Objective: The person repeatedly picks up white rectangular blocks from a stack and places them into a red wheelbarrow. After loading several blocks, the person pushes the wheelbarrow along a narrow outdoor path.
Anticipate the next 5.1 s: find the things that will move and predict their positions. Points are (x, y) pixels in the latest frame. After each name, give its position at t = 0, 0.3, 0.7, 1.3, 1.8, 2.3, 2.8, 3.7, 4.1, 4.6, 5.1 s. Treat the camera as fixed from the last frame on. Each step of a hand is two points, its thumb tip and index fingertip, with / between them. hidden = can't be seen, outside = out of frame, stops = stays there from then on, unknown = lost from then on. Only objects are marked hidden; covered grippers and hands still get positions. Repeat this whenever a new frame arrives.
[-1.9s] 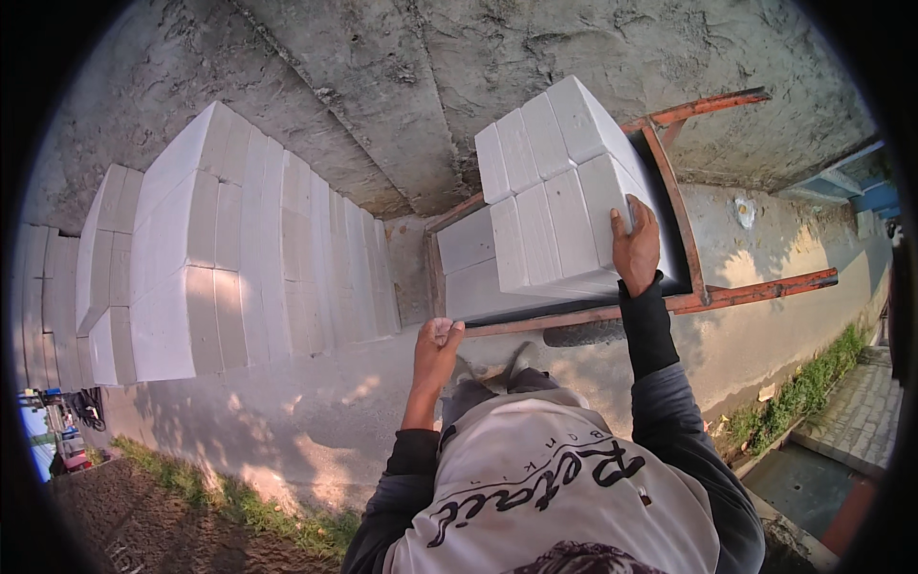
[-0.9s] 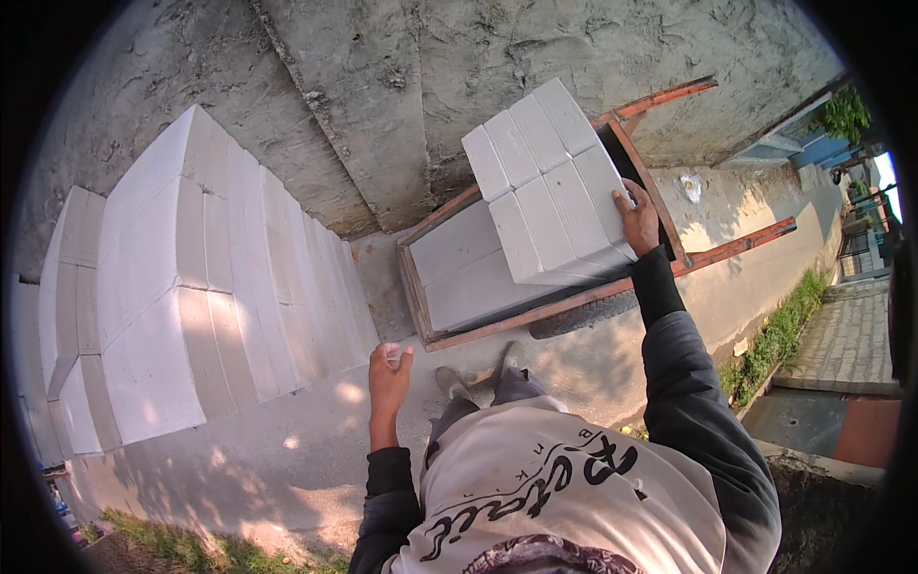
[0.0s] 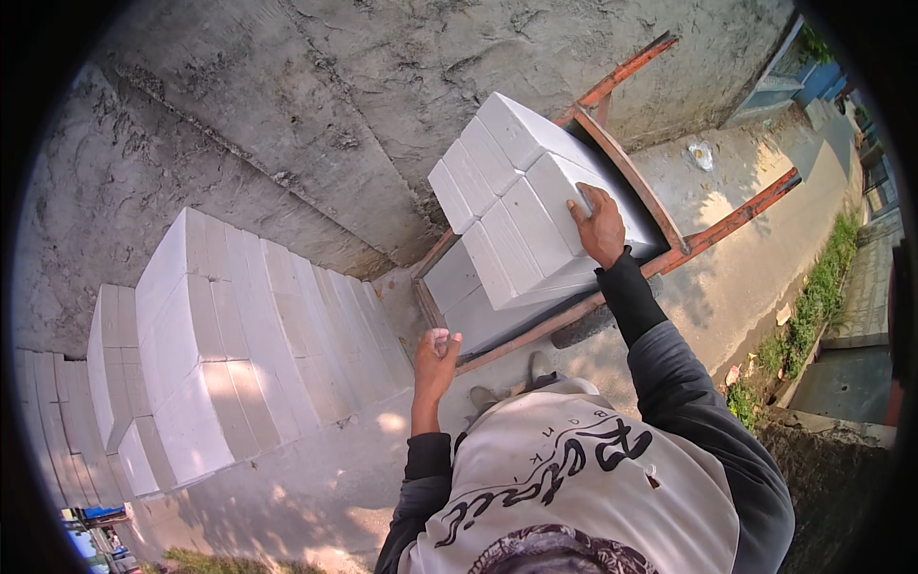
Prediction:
left hand: (457, 337)/(445, 334) (460, 354)/(447, 356) (428, 389)/(419, 392) (412, 395)/(404, 395) (422, 378)/(414, 376) (504, 352)/(490, 349) (538, 356)/(522, 354) (488, 345)/(476, 342) (545, 330)/(527, 326) (601, 333)/(581, 334) (639, 319)/(622, 316)
right hand: (572, 203)/(580, 185) (576, 203)/(585, 185) (582, 196)/(590, 179) (588, 189)/(596, 176) (582, 196)/(592, 184) (568, 203)/(577, 188) (564, 205)/(572, 189) (573, 204)/(580, 188) (625, 255)/(628, 239) (687, 367)/(684, 369) (772, 205)/(770, 198)

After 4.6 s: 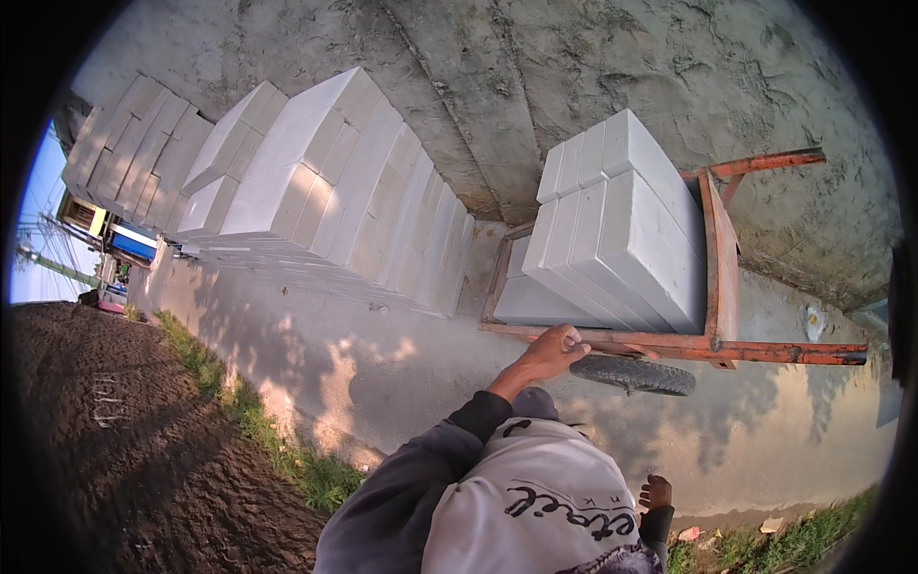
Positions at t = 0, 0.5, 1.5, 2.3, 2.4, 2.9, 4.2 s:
red wheelbarrow: (645, 273) (645, 273) (649, 259) (638, 264) (633, 274) (634, 274) (625, 274)
left hand: (589, 349)/(576, 342) (630, 364)/(620, 354) (798, 323)/(777, 339) (785, 331)/(771, 345) (784, 333)/(771, 346) (776, 322)/(765, 334) (843, 316)/(835, 325)
right hand: (656, 472)/(653, 473) (826, 363)/(830, 357) (850, 327)/(847, 338) (844, 340)/(845, 347) (851, 313)/(848, 310) (804, 156)/(802, 138) (771, 155)/(764, 142)

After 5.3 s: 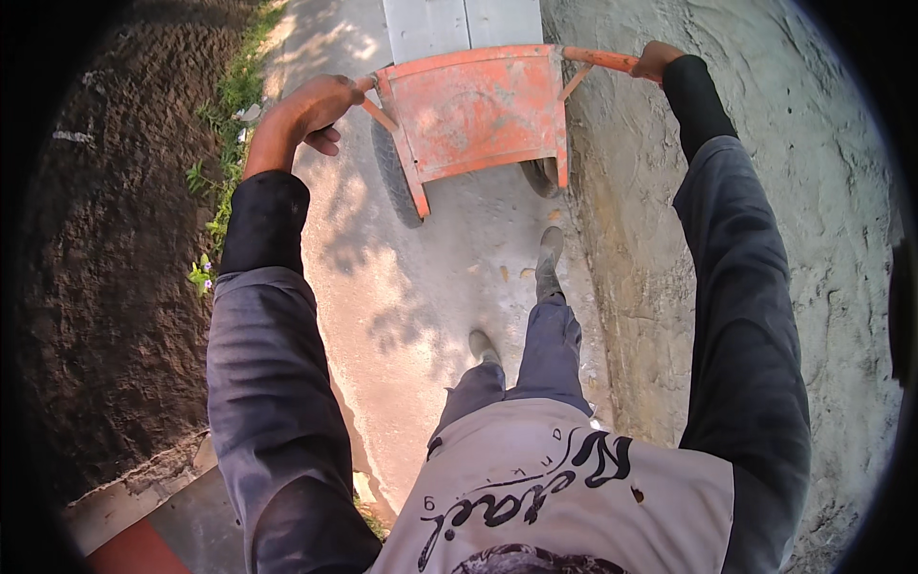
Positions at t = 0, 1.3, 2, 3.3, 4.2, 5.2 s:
red wheelbarrow: (470, 100) (478, 90) (487, 130) (440, 198) (458, 151) (482, 160)
left hand: (367, 89)/(351, 100) (350, 123)/(357, 114) (383, 248)/(383, 221) (467, 361)/(455, 357) (464, 360)/(457, 355) (482, 355)/(470, 360)
right hand: (631, 73)/(648, 69) (641, 88)/(647, 84) (657, 183)/(669, 177) (557, 291)/(558, 277) (515, 254)/(520, 253) (588, 303)/(592, 296)

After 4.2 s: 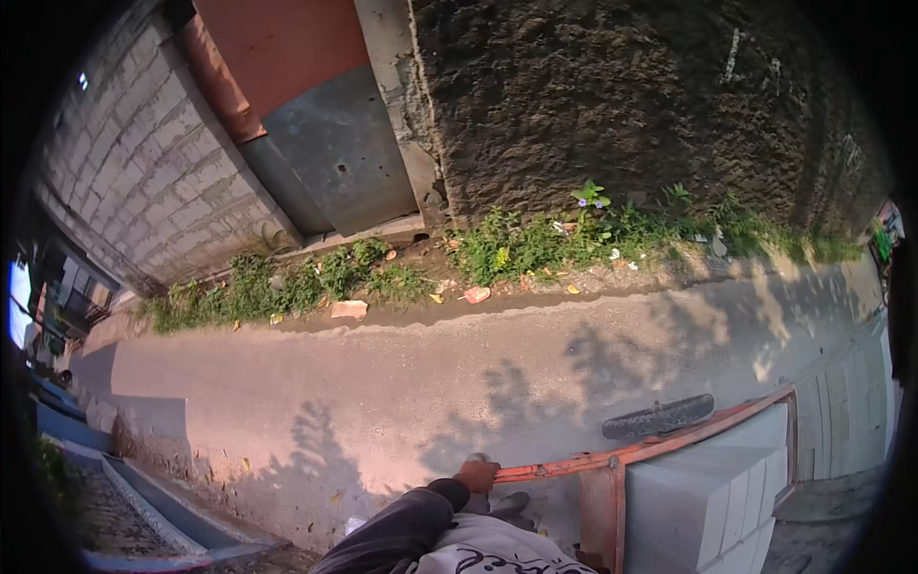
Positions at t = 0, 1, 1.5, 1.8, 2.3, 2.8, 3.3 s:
red wheelbarrow: (674, 495) (661, 510) (659, 509) (657, 511) (655, 514) (661, 518) (664, 519)
left hand: (489, 483)/(492, 476) (491, 501)/(484, 485) (482, 496)/(484, 480) (478, 496)/(480, 484) (485, 495)/(488, 484) (487, 491)/(493, 478) (549, 506)/(553, 490)
right hand: (571, 529)/(570, 532) outside (507, 565)/(505, 568) (519, 552)/(514, 558) (476, 564)/(472, 568) (501, 559)/(502, 562) outside

